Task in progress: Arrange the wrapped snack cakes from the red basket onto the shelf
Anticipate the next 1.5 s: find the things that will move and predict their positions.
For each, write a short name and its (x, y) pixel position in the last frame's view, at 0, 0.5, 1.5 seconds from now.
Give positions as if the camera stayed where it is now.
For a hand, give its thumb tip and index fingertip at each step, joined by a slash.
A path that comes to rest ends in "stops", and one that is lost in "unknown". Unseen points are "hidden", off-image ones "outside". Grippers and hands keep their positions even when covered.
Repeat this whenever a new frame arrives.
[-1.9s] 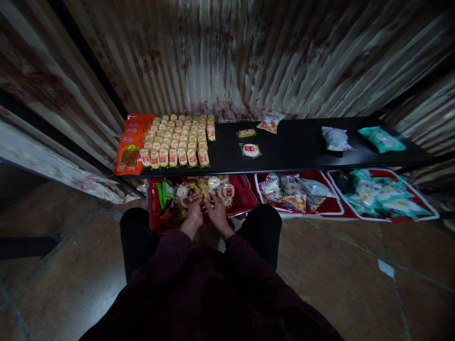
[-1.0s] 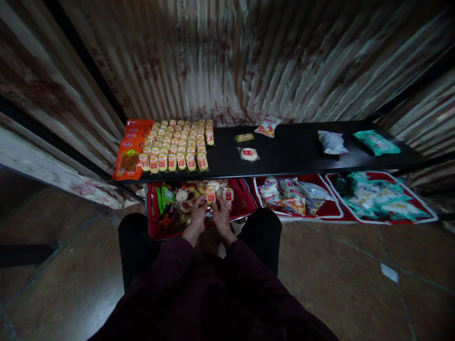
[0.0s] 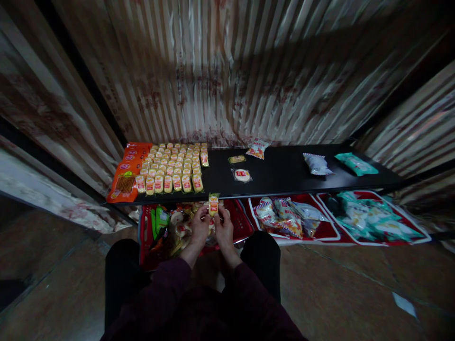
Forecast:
yellow wrapped snack cake with red label: (213, 205) (215, 192) (214, 175)
left hand: (210, 216)/(211, 209) (212, 203)/(213, 197) (210, 187)/(213, 179)
right hand: (217, 214)/(217, 205) (218, 200)/(218, 193) (217, 181)/(216, 176)

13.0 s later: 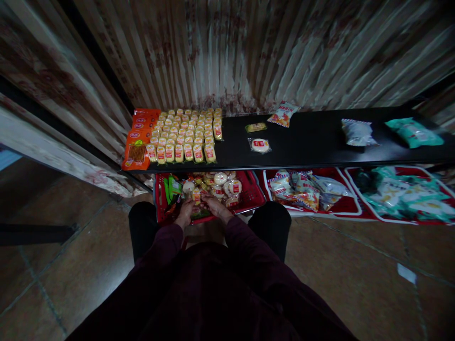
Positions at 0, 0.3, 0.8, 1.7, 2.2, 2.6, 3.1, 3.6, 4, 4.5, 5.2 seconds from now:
yellow wrapped snack cake with red label: (196, 196) (195, 196) (200, 191) (214, 190) (220, 184) (223, 180) (220, 178) (222, 180) (223, 179) (224, 175) (229, 175)
left hand: (197, 202)/(197, 200) (197, 202)/(197, 199) (201, 196)/(200, 190) unknown
right hand: (200, 198)/(200, 199) (201, 198)/(200, 195) (206, 194)/(205, 190) (219, 192)/(217, 188) (226, 188)/(224, 185) (226, 185)/(225, 182) (227, 184)/(225, 180) (229, 184)/(226, 180) (231, 187)/(227, 180) (229, 186)/(225, 180) (237, 183)/(234, 177)

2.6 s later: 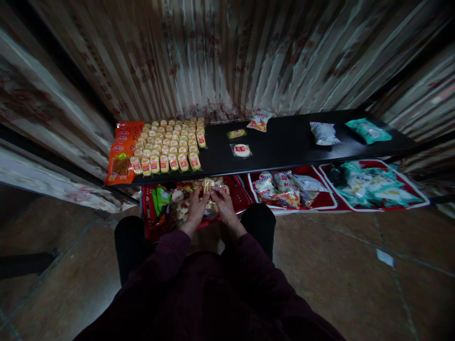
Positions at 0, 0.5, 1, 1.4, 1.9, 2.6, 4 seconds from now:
yellow wrapped snack cake with red label: (208, 187) (205, 185) (206, 186) (208, 186) (209, 181) (213, 181) (214, 163)
right hand: (211, 192)/(210, 188) (211, 190)/(210, 186) (213, 190)/(211, 186) (216, 193)/(211, 187) (213, 193)/(209, 186) (221, 189)/(218, 183) (218, 171)/(218, 165)

